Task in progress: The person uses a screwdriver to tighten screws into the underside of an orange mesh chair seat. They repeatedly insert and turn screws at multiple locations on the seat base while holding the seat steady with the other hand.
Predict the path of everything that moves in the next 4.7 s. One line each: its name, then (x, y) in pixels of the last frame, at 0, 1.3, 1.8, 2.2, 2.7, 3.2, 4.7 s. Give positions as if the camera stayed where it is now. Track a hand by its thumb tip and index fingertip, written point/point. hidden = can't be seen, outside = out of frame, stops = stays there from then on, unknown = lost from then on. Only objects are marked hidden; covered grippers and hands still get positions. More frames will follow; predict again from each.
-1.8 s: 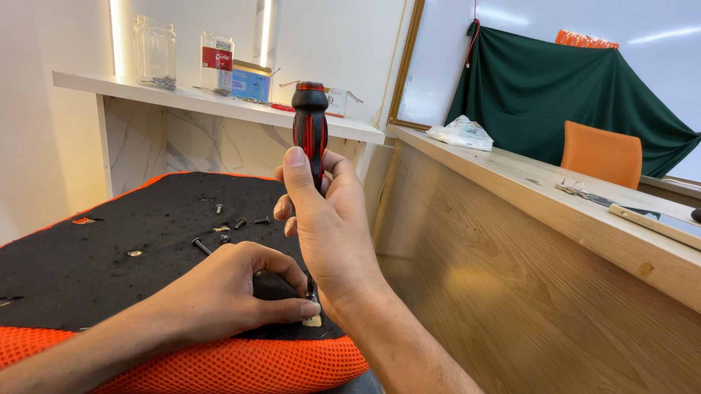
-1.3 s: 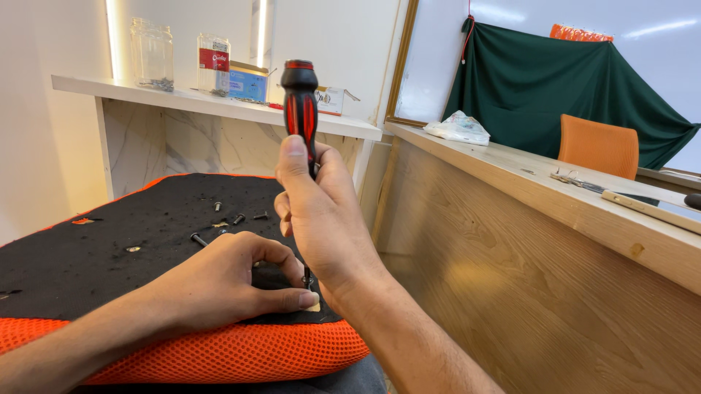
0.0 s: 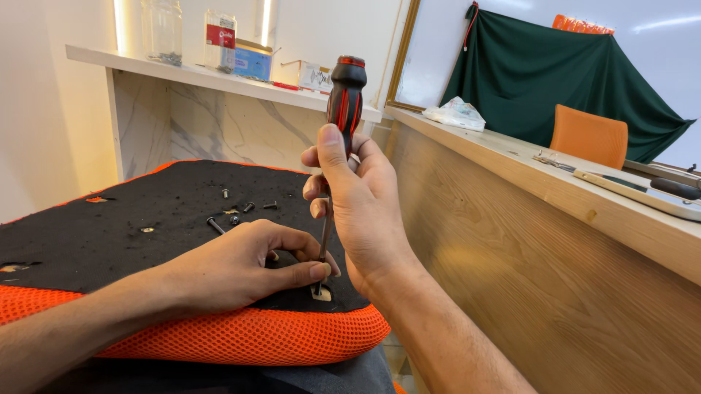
black and red screwdriver: (336, 159) (313, 152) (322, 152) (330, 154) (318, 153) stops
black screw: (319, 288) (315, 262) (312, 274) (309, 272) (311, 272) (310, 271) (312, 264)
left hand: (332, 272)/(336, 272) (320, 273)/(302, 273) (322, 270)/(310, 274) (322, 265)/(329, 270) (322, 265)/(309, 272) (315, 265)/(316, 270) (315, 277)/(317, 269)
right hand: (332, 130)/(321, 150) (325, 120)/(292, 128) (319, 120)/(308, 143) (336, 122)/(319, 144) (327, 112)/(296, 131) (346, 105)/(290, 120) (322, 115)/(309, 148)

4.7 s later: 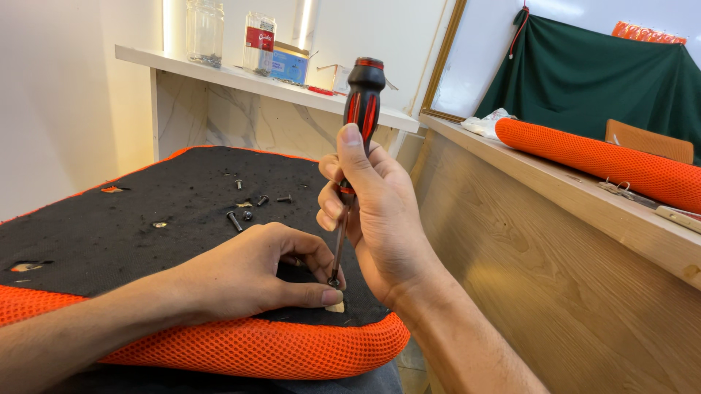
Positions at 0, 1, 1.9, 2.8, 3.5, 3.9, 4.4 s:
left hand: (335, 301)/(338, 290) (336, 301)/(331, 296) (338, 296)/(343, 290) (345, 297)/(332, 292) (354, 292)/(342, 293) (350, 290)/(335, 297) (348, 289)/(340, 292)
right hand: (355, 123)/(337, 157) (381, 122)/(310, 136) (371, 131)/(315, 134) (373, 126)/(316, 130) (347, 136)/(326, 154) (358, 138)/(322, 149) (352, 133)/(334, 157)

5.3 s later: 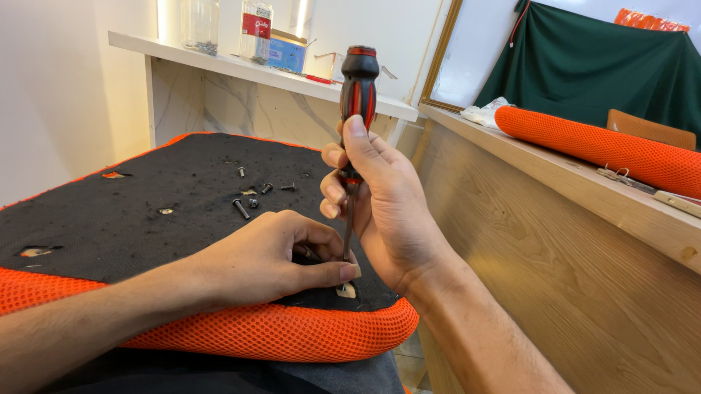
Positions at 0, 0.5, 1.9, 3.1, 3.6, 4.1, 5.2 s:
black and red screwdriver: (353, 159) (358, 159) (360, 161) (360, 164) (356, 163) (362, 164) (366, 167)
left hand: (352, 276)/(337, 283) (353, 275)/(337, 283) (332, 258)/(343, 223) (333, 266)/(315, 236) stops
right hand: (360, 113)/(337, 143) (396, 108)/(326, 120) (389, 118)/(336, 129) (387, 119)/(328, 129) (382, 133)/(336, 147) (359, 132)/(342, 147) (376, 124)/(351, 143)

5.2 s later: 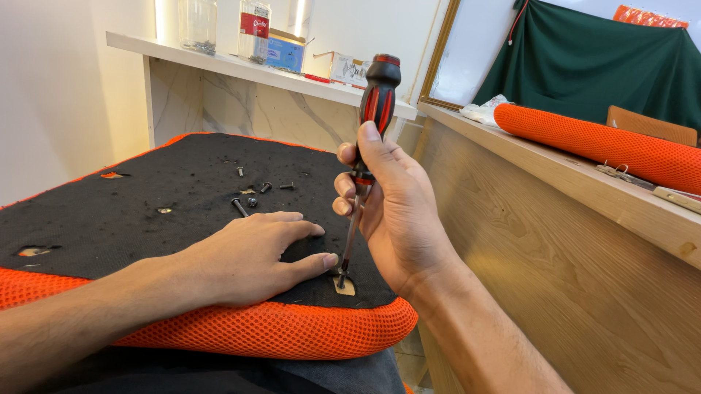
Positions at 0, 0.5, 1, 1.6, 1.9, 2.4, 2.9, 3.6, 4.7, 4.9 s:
right hand: (374, 121)/(349, 141) (394, 114)/(352, 134) (397, 116)/(330, 130) (390, 127)/(336, 142) (400, 112)/(332, 124) (389, 124)/(338, 135) (380, 132)/(338, 143) (397, 121)/(333, 126) (391, 127)/(345, 139) (400, 126)/(352, 140)

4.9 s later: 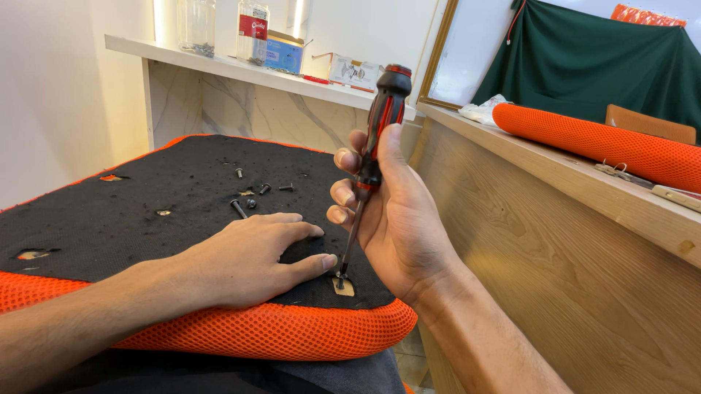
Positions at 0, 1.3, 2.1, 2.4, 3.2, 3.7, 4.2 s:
black and red screwdriver: (371, 170) (365, 171) (371, 171) (355, 170) (361, 171) (366, 172) (369, 171)
right hand: (399, 126)/(351, 140) (391, 128)/(332, 137) (381, 130)/(345, 149) (381, 133)/(330, 144) (397, 126)/(334, 141) (397, 125)/(336, 136) (366, 165)/(347, 129)

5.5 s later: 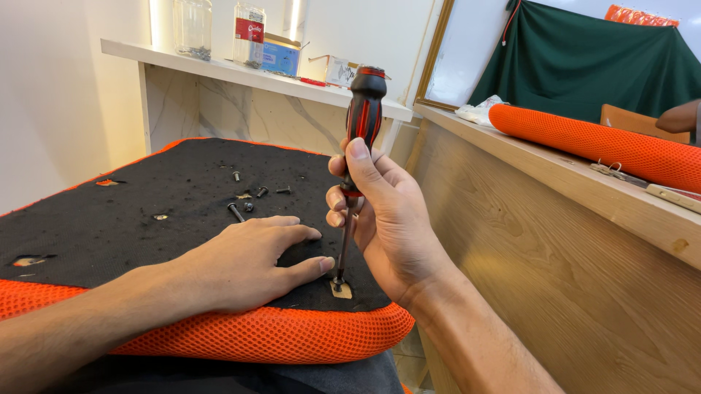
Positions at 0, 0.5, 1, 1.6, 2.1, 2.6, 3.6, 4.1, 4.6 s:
black and red screwdriver: (355, 173) (347, 174) (358, 176) (369, 179) (374, 181) (359, 179) stops
right hand: (361, 137)/(336, 159) (361, 138)/(331, 160) (372, 137)/(341, 151) (380, 137)/(351, 157) (380, 142)/(355, 162) (361, 139)/(342, 156) (369, 142)/(341, 164) (365, 141)/(330, 171) (361, 141)/(334, 167)

